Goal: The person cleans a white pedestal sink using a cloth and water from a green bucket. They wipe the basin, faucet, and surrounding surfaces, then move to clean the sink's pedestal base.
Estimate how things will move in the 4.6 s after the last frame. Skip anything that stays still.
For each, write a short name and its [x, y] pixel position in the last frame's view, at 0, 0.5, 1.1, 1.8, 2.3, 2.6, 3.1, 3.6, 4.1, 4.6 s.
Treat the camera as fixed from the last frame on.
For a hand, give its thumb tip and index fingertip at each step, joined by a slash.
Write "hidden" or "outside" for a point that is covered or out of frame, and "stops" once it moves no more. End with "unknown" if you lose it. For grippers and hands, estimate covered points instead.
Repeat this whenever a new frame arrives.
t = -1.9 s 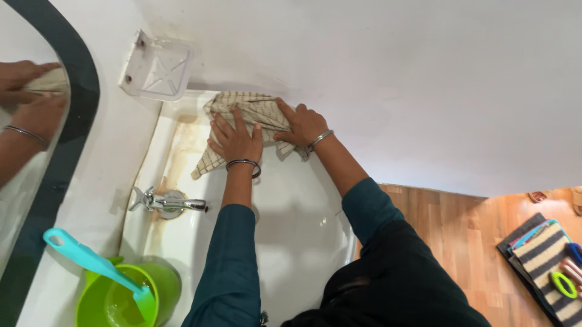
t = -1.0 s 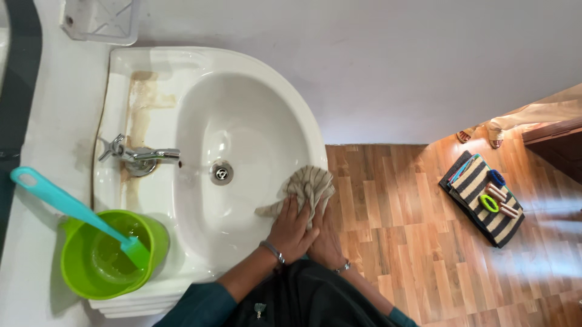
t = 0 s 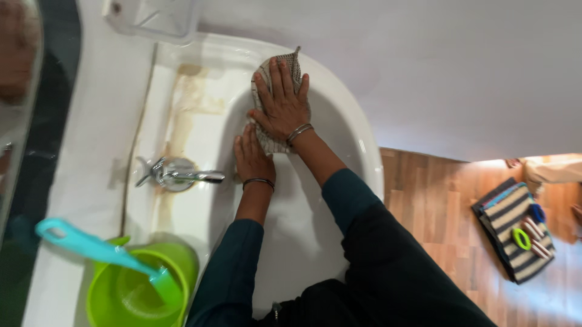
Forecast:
beige striped cloth: [273, 100] [237, 185] [274, 251] [283, 195] [264, 314] [324, 274] [349, 161] [289, 85] [263, 62] [217, 46]
left hand: [271, 154]/[255, 131] [257, 251]/[227, 227] [270, 291]/[261, 271] [271, 230]/[252, 204] [260, 324]/[243, 311] [327, 322]/[321, 279] [374, 183]/[365, 141] [281, 81]/[267, 55] [270, 76]/[240, 52] [201, 78]/[169, 58]
right hand: [250, 113]/[259, 75] [193, 189]/[205, 150] [268, 267]/[259, 243] [272, 209]/[267, 182] [274, 326]/[275, 302] [326, 291]/[332, 262] [365, 166]/[351, 156] [300, 72]/[315, 61] [274, 64]/[292, 70] [187, 51]/[188, 33]

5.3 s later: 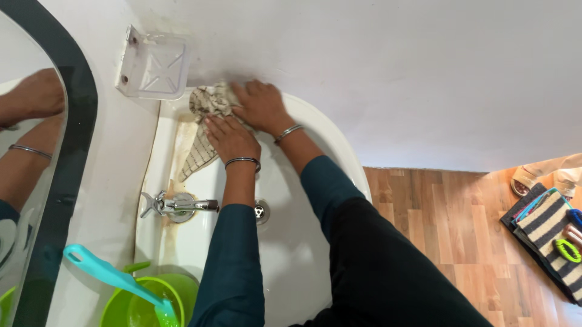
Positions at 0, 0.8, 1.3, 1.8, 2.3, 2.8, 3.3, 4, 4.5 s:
beige striped cloth: [209, 114] [346, 182] [344, 304] outside outside outside [268, 325] [351, 258] [308, 285]
left hand: [249, 131]/[223, 115] [358, 225]/[358, 192] outside outside outside outside [276, 323]/[268, 309] [374, 274]/[367, 250] [308, 294]/[291, 273]
right hand: [234, 110]/[234, 83] [357, 208]/[362, 191] [323, 320]/[344, 297] outside outside outside outside/[287, 316] [383, 277]/[369, 251] [313, 294]/[299, 285]

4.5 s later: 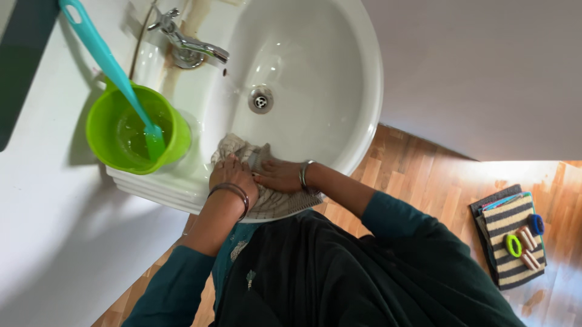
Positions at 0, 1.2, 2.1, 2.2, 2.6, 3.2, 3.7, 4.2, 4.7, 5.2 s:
beige striped cloth: [255, 177] [186, 81] [192, 54] [189, 50] [222, 16] [273, 54] [306, 164] [316, 76] [253, 21] [223, 152]
left hand: [251, 181]/[243, 160] [230, 125]/[211, 103] [248, 91]/[247, 71] [246, 88]/[244, 65] [245, 84]/[245, 57] [252, 103]/[247, 94] [314, 194]/[315, 199] [336, 119]/[336, 104] [272, 91]/[261, 63] [287, 191]/[275, 182]
right hand: [256, 184]/[246, 178] [202, 106]/[191, 90] [214, 29]/[209, 17] [208, 27]/[200, 17] outside [343, 82]/[370, 41] [311, 204]/[327, 180] [333, 100]/[348, 56] [244, 48]/outside [226, 170]/[215, 156]

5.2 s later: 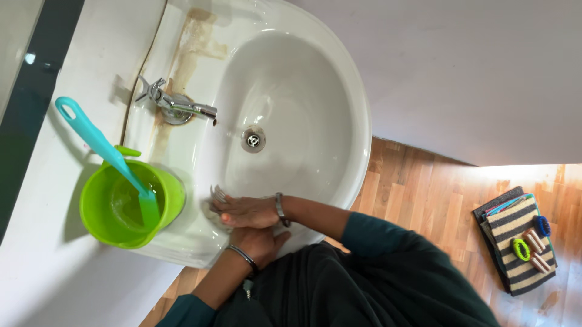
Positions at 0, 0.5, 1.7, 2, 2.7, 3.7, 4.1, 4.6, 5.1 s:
beige striped cloth: [221, 200] [299, 140] [285, 158] [271, 223] [360, 137] [307, 17] outside [249, 10] [292, 11]
left hand: [287, 233]/[274, 221] [331, 183]/[311, 165] [282, 191]/[281, 176] [260, 229]/[253, 230] [343, 173]/[350, 161] [311, 37]/[307, 18] [269, 28]/outside [280, 36]/[261, 8] [292, 51]/[295, 37]
right hand: [226, 221]/[214, 202] [302, 143]/[298, 124] [293, 155]/[285, 125] [287, 231]/[288, 214] [402, 158]/[404, 127] [323, 28]/[326, 24] outside outside [294, 7]/outside

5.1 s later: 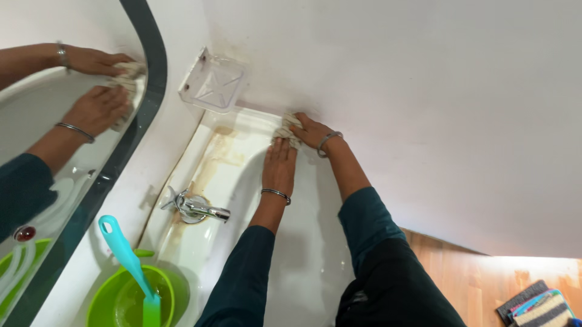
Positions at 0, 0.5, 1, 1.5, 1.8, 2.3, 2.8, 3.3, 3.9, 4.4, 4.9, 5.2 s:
beige striped cloth: [288, 130] [348, 209] [302, 154] [290, 148] [311, 160] [232, 123] [203, 171] [259, 128] [341, 221] outside [303, 243] [269, 201]
left hand: [288, 161]/[291, 150] [332, 239]/[341, 231] [300, 197]/[309, 178] [288, 186]/[299, 167] [292, 194]/[303, 179] [246, 172]/[233, 157] [260, 210]/[253, 201] [279, 178]/[280, 158] [339, 257]/[351, 247] outside [327, 276]/[323, 249] [286, 242]/[272, 215]
right hand: [289, 128]/[294, 116] [354, 214]/[358, 201] [306, 153]/[310, 139] [286, 137]/[281, 120] [317, 158]/[318, 138] [227, 155]/[219, 123] [217, 200]/[190, 196] [270, 141]/[258, 130] [359, 228]/[368, 200] outside/[362, 316] [327, 238]/[328, 209] [278, 190]/[276, 154]

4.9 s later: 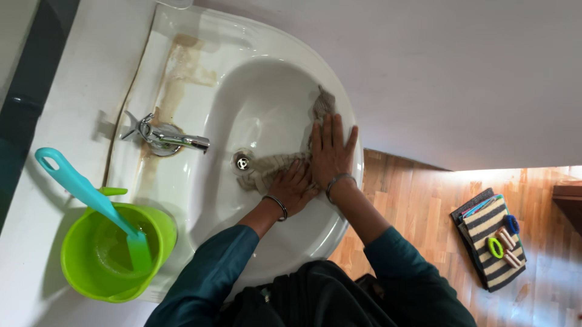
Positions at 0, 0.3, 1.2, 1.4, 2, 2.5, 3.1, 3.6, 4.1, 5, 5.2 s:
beige striped cloth: [291, 159] [252, 117] [236, 203] [237, 216] [233, 209] [240, 225] [255, 229] [208, 234] hidden hidden [179, 237]
green plastic mug: [116, 252] [116, 252] [116, 252] [116, 252] [122, 228] [127, 218] [122, 217] [107, 221] [110, 225] [116, 218] [121, 218]
turquoise cleaning brush: [96, 202] [96, 202] [96, 202] [96, 202] [108, 178] [129, 170] [133, 171] [116, 182] [120, 192] [121, 176] [116, 160]
left hand: [317, 190]/[312, 166] [272, 162]/[256, 135] [285, 236]/[268, 223] [272, 251]/[264, 238] [162, 258]/[157, 258] [153, 270]/[151, 270] [144, 275]/[136, 276] [127, 284]/[117, 288] [124, 289]/[117, 288] [140, 275]/[130, 278] [145, 269]/[137, 271]
right hand: [317, 153]/[318, 121] [263, 104]/[260, 58] [193, 178]/[159, 158] [201, 190]/[168, 170] [177, 180]/[151, 162] [169, 262]/[152, 248] [274, 219]/[262, 216] [218, 254]/[217, 228] [137, 213]/[128, 195] [157, 202]/[149, 190] [172, 259]/[171, 249]

